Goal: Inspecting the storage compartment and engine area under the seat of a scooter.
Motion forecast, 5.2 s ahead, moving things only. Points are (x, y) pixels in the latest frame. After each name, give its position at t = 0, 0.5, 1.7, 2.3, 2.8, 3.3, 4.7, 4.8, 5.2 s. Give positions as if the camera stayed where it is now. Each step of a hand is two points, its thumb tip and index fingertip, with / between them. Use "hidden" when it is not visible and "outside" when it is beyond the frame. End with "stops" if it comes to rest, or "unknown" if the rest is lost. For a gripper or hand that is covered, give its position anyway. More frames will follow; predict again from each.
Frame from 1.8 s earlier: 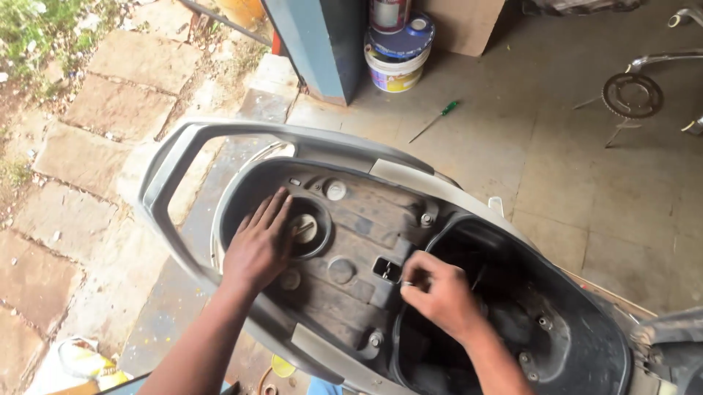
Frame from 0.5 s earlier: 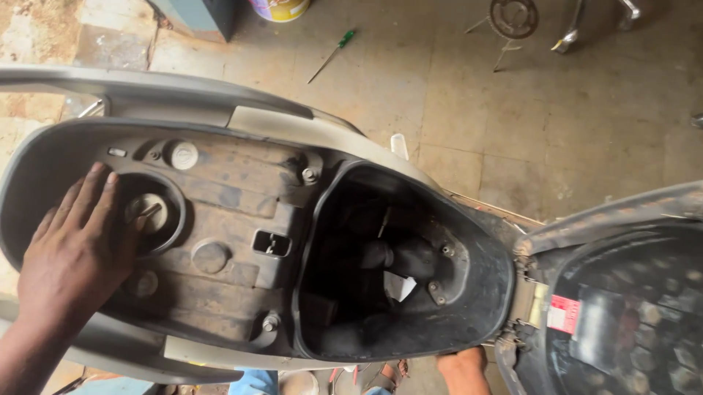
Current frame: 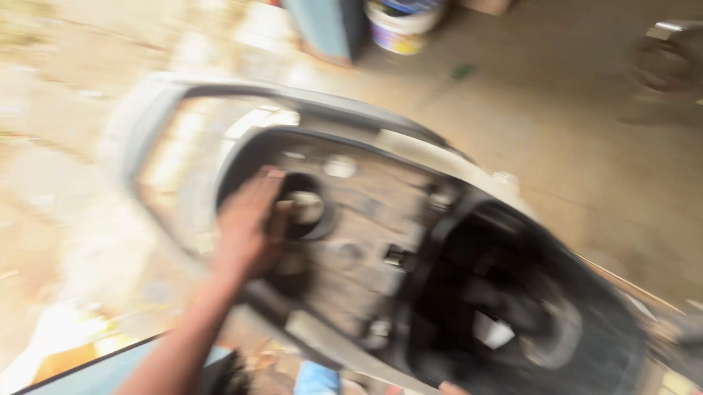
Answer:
left hand: (285, 206)/(277, 174) (231, 185)/(229, 165) (228, 183)/(235, 168) stops
right hand: (442, 369)/(441, 369) (301, 254)/(302, 236) (274, 254)/(270, 245) (271, 256)/(272, 239) (270, 257)/(268, 242) (269, 256)/(271, 242) (266, 255)/(266, 241) stops

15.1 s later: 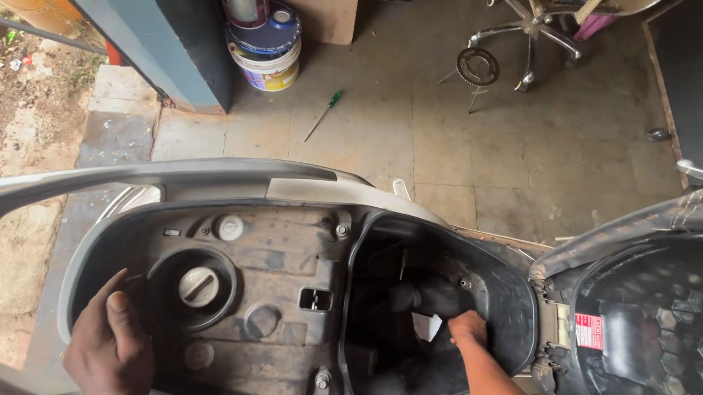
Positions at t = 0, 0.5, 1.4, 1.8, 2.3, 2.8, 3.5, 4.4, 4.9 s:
right hand: (455, 320)/(457, 328) (453, 319)/(452, 330) (448, 318)/(454, 330) (449, 312)/(457, 324) (449, 318)/(459, 326) (449, 315)/(456, 324) (454, 327)/(468, 330) outside outside

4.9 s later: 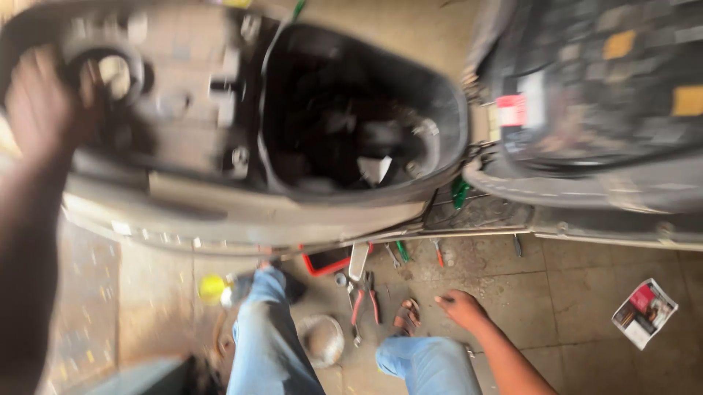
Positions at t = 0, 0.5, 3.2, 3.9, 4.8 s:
small silver metal bolt: (438, 300) (468, 367) hidden (395, 172) hidden
left hand: (90, 82)/(57, 67) (226, 170)/(186, 135) (303, 210)/(295, 183) (338, 225)/(329, 185) (301, 75)/(281, 38)
right hand: (437, 300)/(445, 302) (484, 352)/(483, 366) (382, 294)/(380, 293) (395, 175)/(401, 165) (432, 144)/(433, 146)

